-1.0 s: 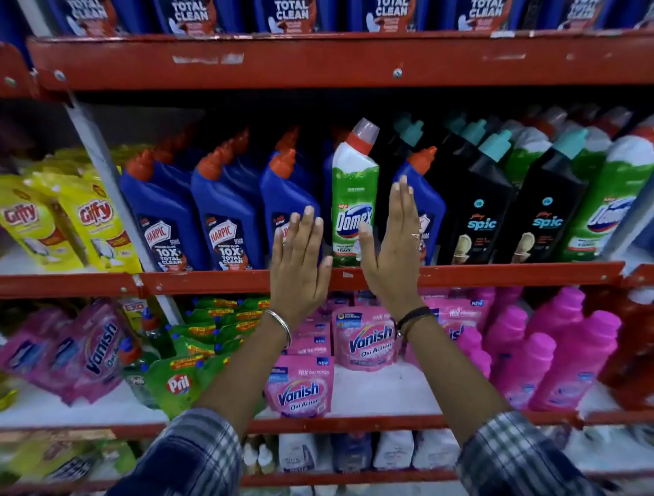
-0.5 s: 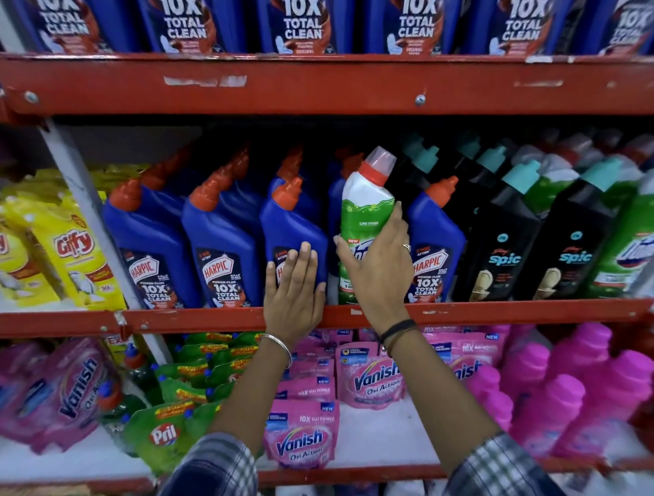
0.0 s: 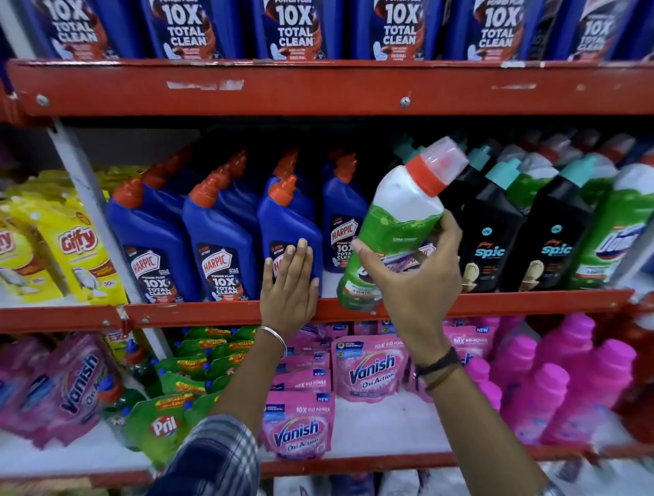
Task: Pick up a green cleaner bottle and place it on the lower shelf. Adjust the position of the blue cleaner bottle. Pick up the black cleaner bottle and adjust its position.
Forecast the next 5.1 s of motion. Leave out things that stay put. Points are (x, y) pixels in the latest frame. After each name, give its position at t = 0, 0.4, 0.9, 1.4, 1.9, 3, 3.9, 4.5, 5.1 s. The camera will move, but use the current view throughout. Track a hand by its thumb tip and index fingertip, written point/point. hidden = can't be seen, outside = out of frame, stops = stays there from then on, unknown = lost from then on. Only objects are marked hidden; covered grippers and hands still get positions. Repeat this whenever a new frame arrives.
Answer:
green and white Domex bottle: (396, 227) (399, 347) (389, 394) (389, 398) stops
blue Harpic bottle: (424, 256) (424, 256) (424, 256) (424, 256) (420, 238) (358, 238) (361, 243) stops
black Spic bottle: (552, 231) (552, 231) (552, 231) (552, 231) (552, 231) (552, 231) (552, 231) (567, 252) (483, 226)
right hand: (357, 239)/(433, 205) (367, 354)/(421, 323) (367, 400)/(403, 376) (370, 401)/(409, 380) (380, 269)/(443, 259) (328, 266)/(383, 255) (520, 251)/(574, 249) (517, 259)/(600, 249) (436, 241)/(515, 221)

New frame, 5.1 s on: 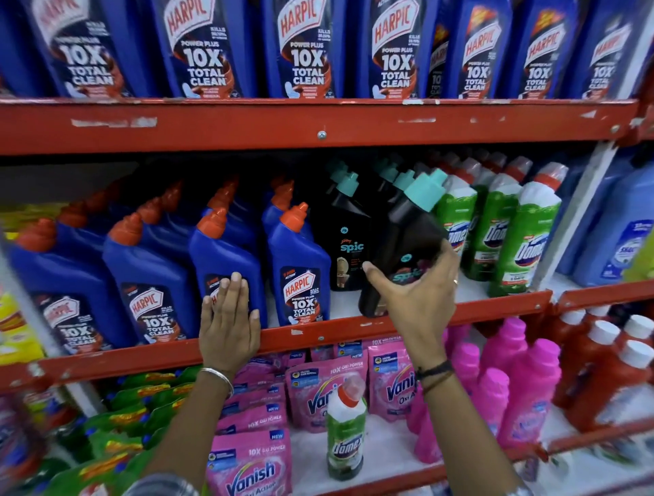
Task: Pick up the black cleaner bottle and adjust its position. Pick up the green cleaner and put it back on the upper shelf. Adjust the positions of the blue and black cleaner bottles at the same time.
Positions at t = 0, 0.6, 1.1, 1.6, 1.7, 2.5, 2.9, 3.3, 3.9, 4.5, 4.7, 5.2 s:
green and white Domex bottle: (345, 430) (345, 430) (345, 430) (345, 430) (345, 430) (382, 374) (480, 268) (505, 225) (487, 236) (493, 234) (515, 233) (515, 233)
black Spic bottle: (407, 245) (361, 255) (357, 253) (358, 256) stops
left hand: (251, 306)/(238, 275) (253, 307)/(241, 277) (252, 308)/(240, 278) (250, 306)/(240, 276) (250, 307)/(240, 278) (250, 306)/(237, 276) (251, 300)/(238, 272) (250, 306)/(237, 276) (251, 306)/(238, 277) (252, 305)/(243, 273) (254, 265)/(249, 246) (306, 226)/(288, 212)
right hand: (366, 262)/(436, 238) (331, 265)/(393, 246) (338, 276)/(382, 260) (348, 388)/(382, 366) (336, 418)/(376, 392) (358, 391)/(394, 358) (455, 269)/(501, 258) (476, 229)/(530, 215) (460, 237)/(510, 221) (467, 244)/(509, 232) (444, 225)/(463, 211) (347, 204)/(355, 193)

